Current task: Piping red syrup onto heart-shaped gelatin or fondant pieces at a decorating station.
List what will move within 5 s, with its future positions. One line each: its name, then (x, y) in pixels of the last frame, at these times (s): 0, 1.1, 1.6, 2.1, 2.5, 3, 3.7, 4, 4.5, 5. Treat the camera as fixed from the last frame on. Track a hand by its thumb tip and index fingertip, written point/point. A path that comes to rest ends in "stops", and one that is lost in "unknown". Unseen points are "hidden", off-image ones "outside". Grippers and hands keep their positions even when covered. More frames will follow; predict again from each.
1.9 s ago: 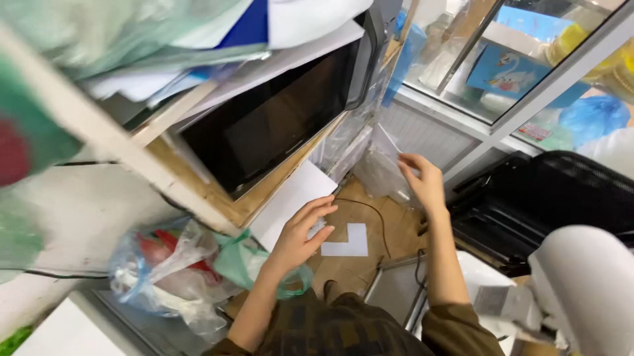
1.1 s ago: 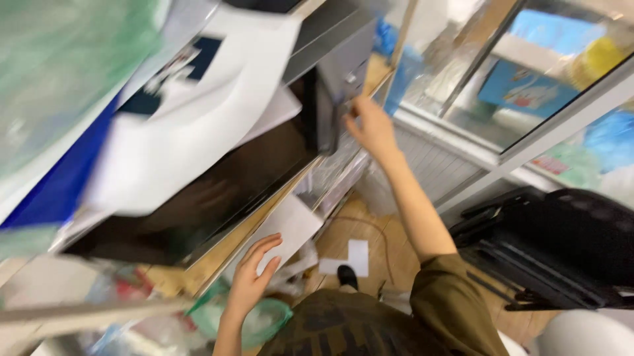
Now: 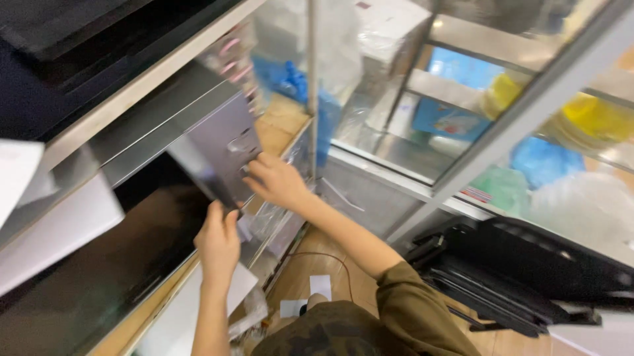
microwave door: (114, 252) (114, 252) (114, 252) (70, 268) (101, 296) outside (98, 334) (51, 325) (5, 341) (5, 341)
lower microwave knob: (248, 170) (243, 177) (235, 176) (235, 173) (236, 178) (236, 186) stops
red syrup piping bag: hidden hidden hidden hidden hidden hidden (278, 212) (324, 205) (270, 251) (262, 260)
left hand: (234, 211)/(227, 204) (239, 210)/(232, 200) (243, 191)/(243, 190) (233, 196)/(226, 187) (251, 265)/(247, 243) outside outside/(263, 343) (228, 231)/(229, 221) (265, 273)/(244, 260) (242, 276)/(251, 274)
right hand: (247, 181)/(252, 172) (250, 182)/(256, 177) (244, 180)/(254, 178) (244, 176)/(250, 173) (264, 199)/(265, 188) (95, 230)/(86, 218) (304, 190)/(301, 192) (356, 180)/(342, 169) (306, 234)/(290, 220) (287, 240)/(271, 209)

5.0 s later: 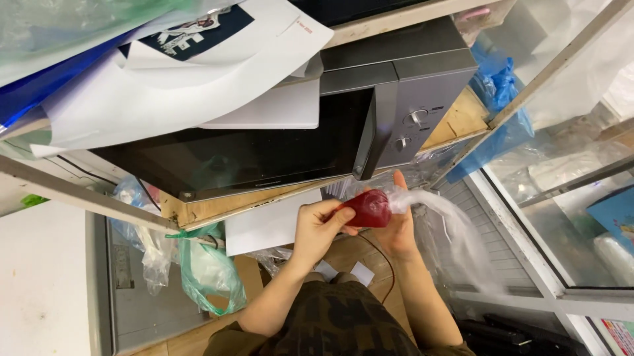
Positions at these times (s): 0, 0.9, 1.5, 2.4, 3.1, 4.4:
red syrup piping bag: (369, 209) (389, 200) (371, 209) (370, 221) (367, 219) (376, 222)
left hand: (351, 210)/(356, 214) (357, 207)/(351, 202) (338, 200)/(334, 190) (371, 243)/(372, 228) (366, 233)/(372, 220) (370, 239)/(364, 223)
right hand: (404, 206)/(393, 173) (411, 205)/(409, 190) (381, 216)/(386, 211) (380, 235)/(382, 206) (374, 235)/(376, 207) (396, 232)/(389, 219)

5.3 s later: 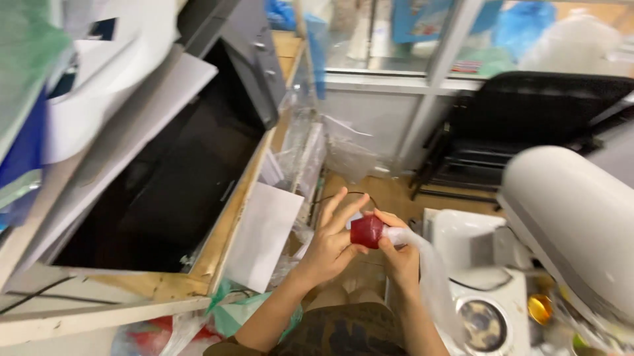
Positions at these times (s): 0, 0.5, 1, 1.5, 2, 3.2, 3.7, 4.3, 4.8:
red syrup piping bag: (368, 231) (482, 316) outside outside outside outside outside outside outside
left hand: (366, 250)/(366, 239) (485, 352)/(488, 334) outside outside outside outside outside outside outside
right hand: (380, 238)/(381, 215) (491, 333)/(492, 300) outside outside outside outside outside outside outside

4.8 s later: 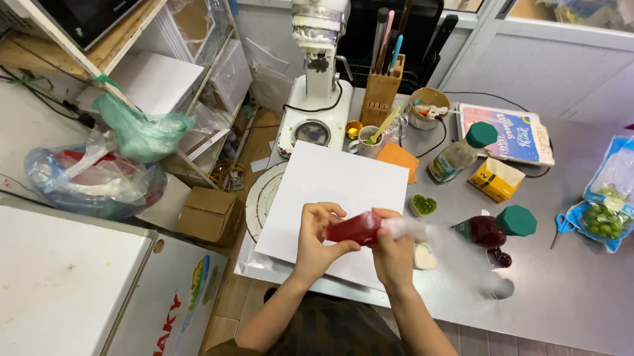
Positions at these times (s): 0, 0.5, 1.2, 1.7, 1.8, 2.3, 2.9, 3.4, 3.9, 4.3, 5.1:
red syrup piping bag: (357, 228) (361, 232) (371, 249) (399, 241) (400, 241) (391, 233) (373, 246) (377, 246) (356, 253) (353, 260) (418, 268)
left hand: (361, 244)/(331, 223) (348, 231)/(340, 211) (354, 233)/(351, 222) (345, 246)/(344, 236) (343, 246)/(344, 238) (365, 248)/(363, 249) (346, 237)/(340, 248) (345, 247)/(344, 249) (327, 219)/(344, 197) (335, 222)/(358, 209) (336, 257)/(335, 223)
right hand: (384, 232)/(378, 216) (364, 244)/(369, 226) (383, 281)/(353, 208) (434, 206)/(413, 228) (433, 204)/(415, 227) (428, 206)/(410, 223) (391, 234)/(380, 232) (410, 218)/(398, 241) (371, 237)/(356, 245) (357, 244)/(347, 250) (452, 244)/(443, 264)

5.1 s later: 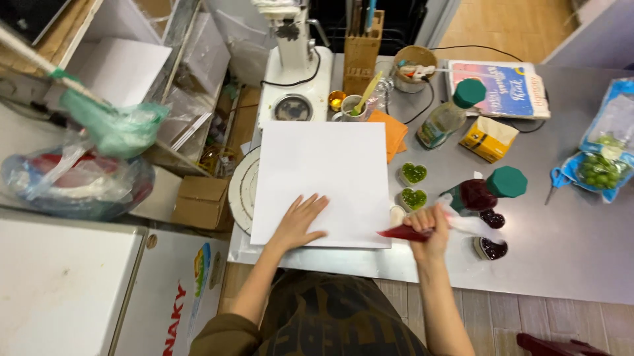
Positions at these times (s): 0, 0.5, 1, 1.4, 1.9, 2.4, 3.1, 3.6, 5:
red syrup piping bag: (410, 232) (421, 251) (438, 259) (442, 251) stops
white square cake board: (323, 183) (303, 178) (303, 179) (301, 181) (302, 182) (298, 190) stops
yellow syrup piping bag: hidden (370, 199) (370, 199) (370, 199) (374, 189) (363, 181) (349, 189) (373, 198) (368, 209)
white heart-shaped piece: (397, 215) (397, 215) (397, 215) (397, 215) (397, 215) (397, 215) (397, 215) (397, 215) (324, 209)
left hand: (328, 230)/(324, 197) (299, 214)/(292, 187) (255, 222)/(251, 205) (245, 234)/(245, 217) (251, 249)/(248, 221) (310, 179)/(340, 162) (317, 176)/(340, 164) (278, 214)/(283, 208) (318, 237)/(314, 230)
right hand: (444, 203)/(436, 225) (429, 227)/(427, 236) (437, 230)/(462, 234) (411, 219)/(432, 202) (379, 181)/(378, 174) (378, 184)/(378, 174) (361, 194)/(359, 176) (380, 191)/(386, 178) (438, 255)/(458, 246)

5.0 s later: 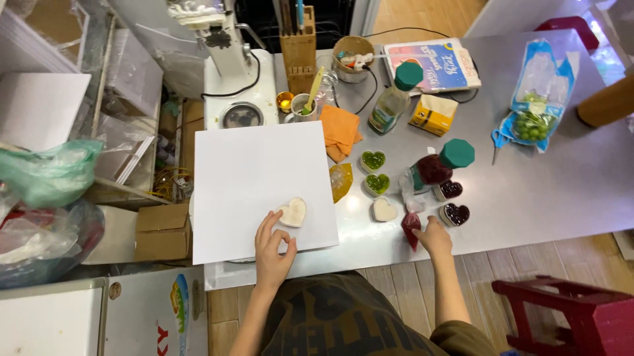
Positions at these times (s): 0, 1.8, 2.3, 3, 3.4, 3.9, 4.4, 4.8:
red syrup piping bag: (411, 226) (207, 339) (229, 288) (158, 283) (180, 270) (205, 242) (249, 211) (252, 210)
white heart-shaped piece: (292, 212) (278, 241) stops
blue-handled scissors: (497, 141) hidden hidden (434, 192) (304, 194) (309, 195) (294, 198) (296, 198)
left hand: (293, 240)/(287, 233) (221, 297)/(208, 290) (243, 254)/(233, 246) (207, 249)/(201, 235) (224, 245)/(212, 237) (235, 226)/(224, 218) (270, 201)/(260, 192) (273, 201)/(262, 192)

